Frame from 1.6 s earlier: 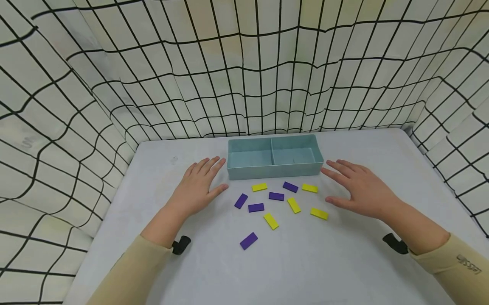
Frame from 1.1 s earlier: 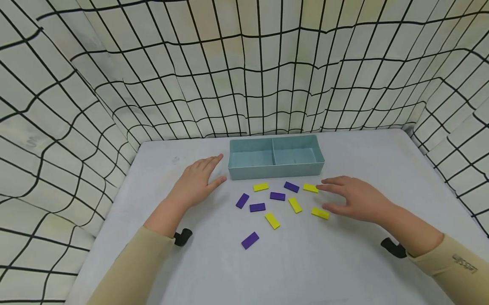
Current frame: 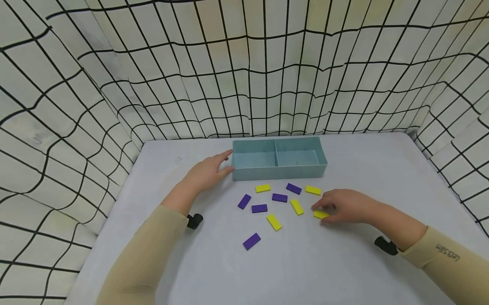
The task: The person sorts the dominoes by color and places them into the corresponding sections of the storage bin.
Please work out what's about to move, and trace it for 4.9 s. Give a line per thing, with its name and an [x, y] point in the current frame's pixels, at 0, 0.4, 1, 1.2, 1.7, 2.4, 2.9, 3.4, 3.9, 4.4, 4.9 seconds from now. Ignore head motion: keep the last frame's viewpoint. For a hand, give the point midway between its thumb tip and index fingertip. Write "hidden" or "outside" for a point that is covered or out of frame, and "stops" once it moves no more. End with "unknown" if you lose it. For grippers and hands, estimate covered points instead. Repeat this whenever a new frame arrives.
yellow domino: [322, 215] [322, 215] [323, 216] [325, 216] [322, 210] [312, 186] [303, 173] [286, 161] [268, 153] [259, 158] [256, 161]
right hand: [306, 218] [308, 219] [310, 218] [311, 218] [310, 212] [302, 191] [292, 175] [275, 163] [258, 155] [248, 159] [246, 162]

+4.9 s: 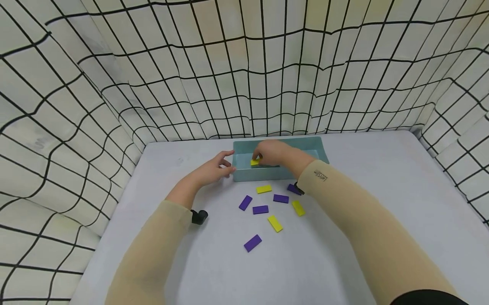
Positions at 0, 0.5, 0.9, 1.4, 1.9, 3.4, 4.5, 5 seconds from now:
right hand: [246, 162] [244, 164] [241, 163] [239, 161] [250, 157] [309, 185] [303, 193] [304, 189]

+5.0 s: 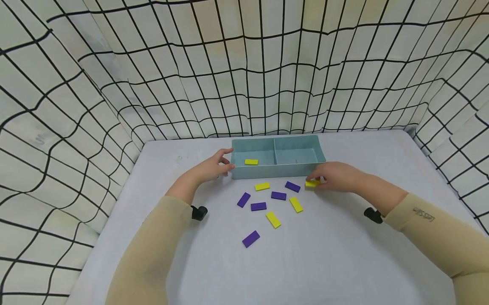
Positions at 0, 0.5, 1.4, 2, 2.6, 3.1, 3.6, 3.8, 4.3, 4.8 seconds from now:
yellow domino: [313, 183] [310, 173] [284, 157] [269, 155] [264, 158] [263, 160] stops
right hand: [302, 186] [300, 176] [273, 159] [259, 157] [255, 158] [254, 158] [252, 159] [250, 159] [248, 157] [258, 162]

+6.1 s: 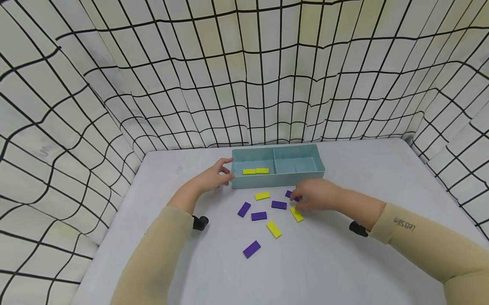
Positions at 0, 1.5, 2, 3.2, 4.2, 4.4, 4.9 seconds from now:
yellow domino: [296, 213] [297, 210] [300, 207] [285, 167] [263, 159] stops
right hand: [284, 206] [285, 213] [287, 210] [273, 169] [252, 161] stops

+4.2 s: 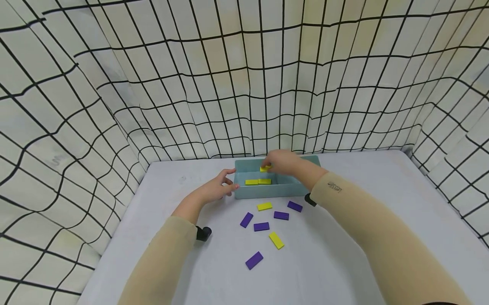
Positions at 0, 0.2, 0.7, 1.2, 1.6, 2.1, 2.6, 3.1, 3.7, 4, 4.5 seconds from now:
right hand: [255, 170] [256, 171] [256, 171] [254, 175] [252, 174] [250, 175] [255, 177] [263, 209] [263, 240] [262, 244] [262, 245]

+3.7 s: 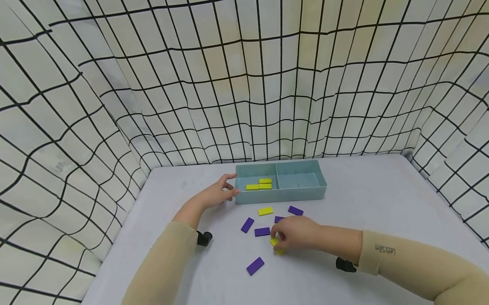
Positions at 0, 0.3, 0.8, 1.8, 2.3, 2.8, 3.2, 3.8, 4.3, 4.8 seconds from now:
yellow domino: [277, 245] [276, 244] [276, 244] [283, 248] [283, 236] [280, 209] [275, 194] [264, 180] [258, 179] [256, 180]
right hand: [263, 244] [263, 248] [263, 249] [270, 252] [271, 238] [270, 212] [264, 196] [253, 182] [247, 180] [246, 179]

